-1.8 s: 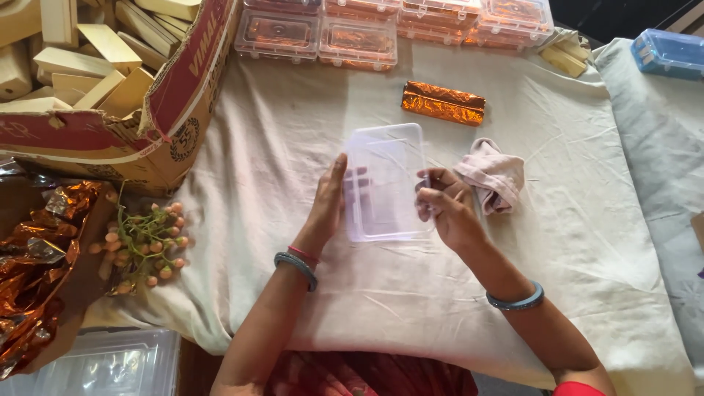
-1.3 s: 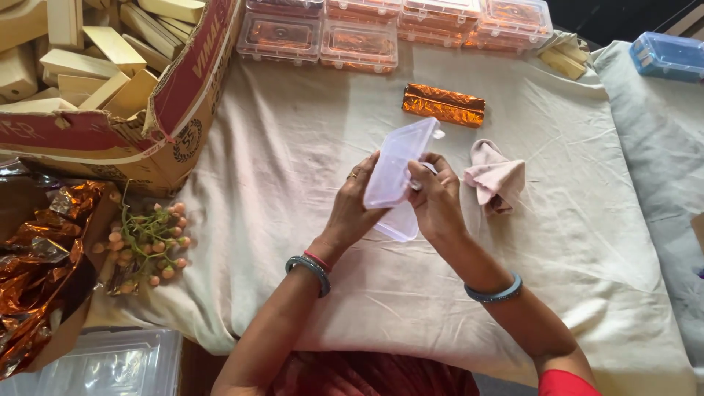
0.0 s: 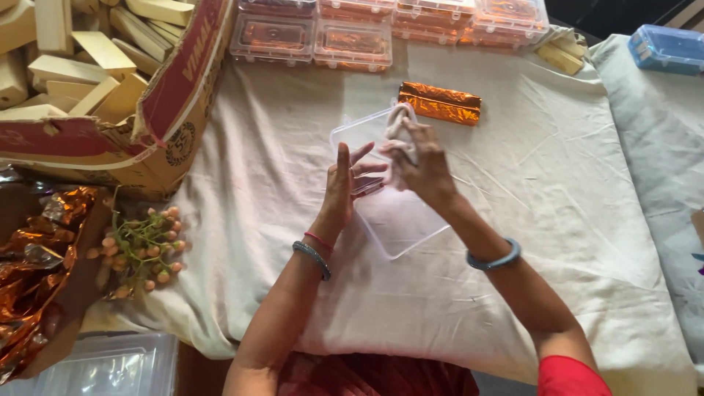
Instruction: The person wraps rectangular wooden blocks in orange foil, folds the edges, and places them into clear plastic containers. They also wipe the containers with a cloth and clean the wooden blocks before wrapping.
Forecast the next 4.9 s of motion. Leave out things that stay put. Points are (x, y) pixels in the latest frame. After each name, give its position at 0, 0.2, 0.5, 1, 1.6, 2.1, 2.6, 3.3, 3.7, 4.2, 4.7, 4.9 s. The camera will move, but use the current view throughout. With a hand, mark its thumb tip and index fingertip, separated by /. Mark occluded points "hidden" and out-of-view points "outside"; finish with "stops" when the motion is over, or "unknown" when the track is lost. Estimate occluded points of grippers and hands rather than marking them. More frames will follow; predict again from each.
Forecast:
clear plastic hinged container: (391, 185) (391, 180) (387, 183) (392, 180) (382, 171) (373, 169) (379, 167) (373, 140) (357, 129) (371, 133) (366, 126) (366, 129)
pale pink cloth: (400, 132) (351, 159) (401, 125) (340, 144) (376, 159) (392, 122) (411, 164) (387, 183) (359, 173) (386, 188) (348, 201) (373, 173)
left hand: (339, 146)/(371, 145) (321, 147)/(357, 145) (325, 144)/(368, 143) (321, 147)/(357, 145) (316, 146)/(353, 139) (309, 141)/(352, 138) (342, 147)/(350, 140) (340, 147)/(356, 136) (325, 141)/(339, 130) (342, 144)/(352, 132) stops
right hand: (390, 152)/(400, 124) (357, 174)/(357, 140) (397, 136)/(394, 121) (353, 161)/(340, 137) (381, 170)/(378, 153) (395, 128)/(388, 116) (415, 175)/(411, 160) (381, 167)/(390, 147) (352, 186)/(339, 175) (387, 186)/(382, 167) (348, 182)/(340, 170) (367, 158)/(363, 143)

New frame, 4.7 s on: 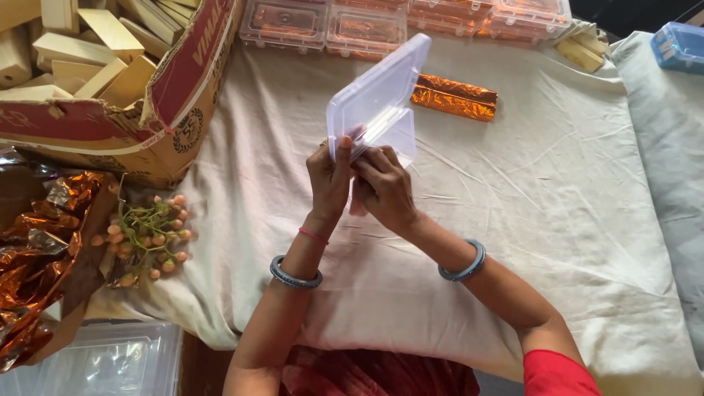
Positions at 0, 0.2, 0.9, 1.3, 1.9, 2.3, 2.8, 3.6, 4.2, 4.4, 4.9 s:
clear plastic hinged container: (380, 119) (380, 122) (398, 127) (365, 122) (361, 121) (367, 123) (360, 127) (367, 140) (380, 141) (389, 138) (392, 137)
pale pink cloth: (359, 196) (384, 168) (388, 202) (379, 185) (382, 161) (378, 170) (366, 209) (427, 174) (436, 187) (443, 187) (443, 188)
left hand: (348, 138)/(359, 128) (352, 135)/(363, 124) (371, 148)/(375, 142) (332, 137)/(348, 126) (334, 135)/(350, 125) (337, 136)/(350, 126) (319, 133)/(338, 126) (323, 132)/(349, 133) (337, 135)/(325, 120) (352, 142)/(338, 130) (374, 159)/(353, 135)
right hand: (358, 176)/(350, 163) (378, 151)/(375, 137) (391, 199)/(387, 180) (370, 177)/(360, 167) (383, 140)/(375, 123) (385, 153)/(385, 135) (365, 197)/(347, 188) (423, 159)/(423, 140) (433, 173)/(437, 167) (443, 171)/(448, 169) (442, 171)/(448, 171)

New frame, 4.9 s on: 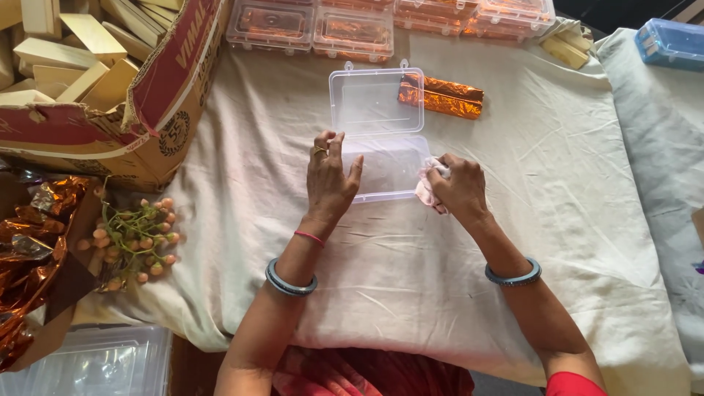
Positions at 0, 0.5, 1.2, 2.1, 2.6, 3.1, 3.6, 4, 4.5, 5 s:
pale pink cloth: (430, 185) (433, 185) (489, 182) (547, 184) stops
orange foil-wrapped block: (440, 103) (440, 103) (440, 103) (440, 103) (431, 99) (432, 98) (466, 123) (444, 130) (384, 155) (379, 156)
left hand: (362, 159)/(341, 135) (381, 191)/(348, 132) (380, 188)/(347, 133) (381, 190)/(351, 138) (381, 190)/(352, 139) (381, 190)/(353, 139) (382, 189)/(351, 136) (382, 188)/(343, 127) (380, 189)/(337, 121) (368, 165)/(358, 138)
right hand: (430, 169)/(436, 169) (428, 168)/(437, 169) (478, 163)/(486, 160) (445, 108)/(447, 92) (447, 111)/(448, 102) (447, 115)/(447, 102) (478, 131)/(482, 118) (457, 139)/(459, 126) (402, 156)/(398, 142) (395, 158)/(388, 147)

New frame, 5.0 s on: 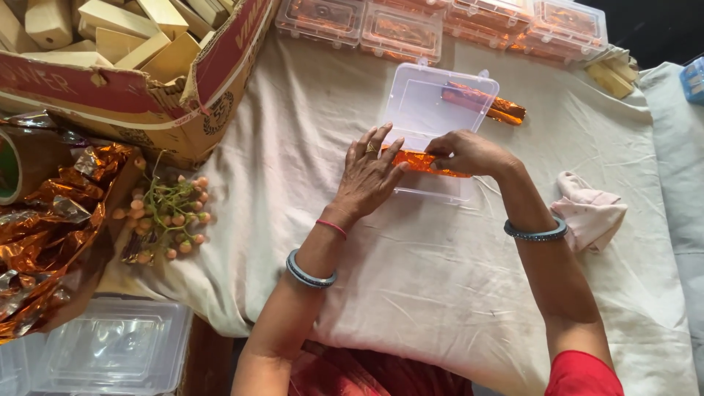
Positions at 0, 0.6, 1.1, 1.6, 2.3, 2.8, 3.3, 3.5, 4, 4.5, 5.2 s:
clear plastic hinged container: (432, 141) (430, 161) (431, 159) (431, 159) (430, 154) (429, 154) (430, 162) stops
orange foil-wrapped block: (484, 103) (484, 103) (484, 103) (484, 103) (484, 103) (484, 103) (484, 103) (484, 103) (483, 100) (481, 101) (529, 158)
left hand: (407, 169)/(400, 140) (398, 164)/(400, 146) (399, 164)/(395, 149) (400, 165)/(395, 148) (401, 166)/(391, 148) (399, 164)/(390, 143) (399, 164)/(389, 129) stops
right hand: (434, 165)/(427, 153) (434, 163)/(430, 147) (456, 169)/(453, 154) (455, 170)/(453, 158) (446, 170)/(452, 154) (443, 171)/(452, 154) (453, 167)/(457, 161) (492, 150)/(493, 149) (504, 97)/(506, 93) (488, 104)/(493, 101) (531, 159)/(538, 156)

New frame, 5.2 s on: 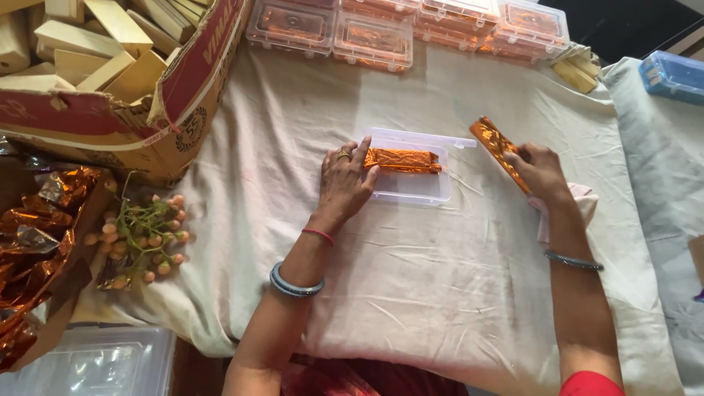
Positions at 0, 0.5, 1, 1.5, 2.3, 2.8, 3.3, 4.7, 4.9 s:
orange foil-wrapped block: (503, 154) (459, 203) (407, 182) (396, 183) stops
left hand: (377, 169)/(366, 136) (371, 159)/(364, 136) (374, 162)/(374, 156) (377, 180)/(376, 179) (376, 176)/(365, 187) (381, 176)/(368, 182) (376, 176)/(367, 181) (362, 166)/(357, 147) (363, 167)/(357, 149)
right hand: (505, 154)/(512, 151) (474, 212)/(475, 199) (411, 180)/(417, 176) (411, 186)/(410, 175) (431, 195)/(431, 181) (435, 189)/(437, 181) (424, 194)/(430, 180) (451, 176)/(452, 174) (446, 178)/(452, 173)

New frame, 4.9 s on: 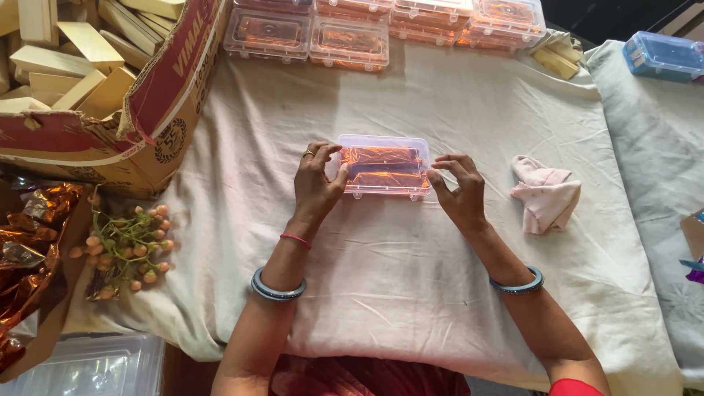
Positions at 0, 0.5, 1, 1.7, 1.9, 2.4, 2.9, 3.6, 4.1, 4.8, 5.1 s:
clear plastic hinged container: (382, 167) (382, 168) (385, 161) (388, 160) (388, 161) (391, 164) (401, 161) (394, 164) (395, 168) (398, 162) (430, 132)
orange foil-wrapped block: (381, 156) (380, 156) (384, 150) (387, 148) (389, 149) (390, 153) (399, 152) (392, 153) (391, 157) (394, 151) (425, 123)
orange foil-wrapped block: (384, 180) (383, 181) (386, 175) (387, 175) (390, 174) (391, 176) (402, 176) (396, 178) (398, 179) (400, 176) (430, 145)
left hand: (346, 166)/(340, 148) (347, 166)/(337, 141) (344, 160)/(340, 138) (360, 168)/(350, 142) (360, 168)/(352, 145) (363, 166)/(350, 145) (381, 186)/(353, 145) (363, 176)/(346, 154) (365, 176)/(349, 158) (365, 174)/(350, 151) (367, 180)/(355, 159)
right hand: (430, 171)/(435, 166) (428, 172)/(431, 163) (427, 174)/(431, 150) (431, 173)/(439, 150) (430, 172)/(439, 150) (427, 177)/(432, 160) (438, 176)/(441, 160) (437, 174)/(438, 159) (437, 176)/(436, 164) (443, 174)/(441, 163) (472, 148)/(466, 142)

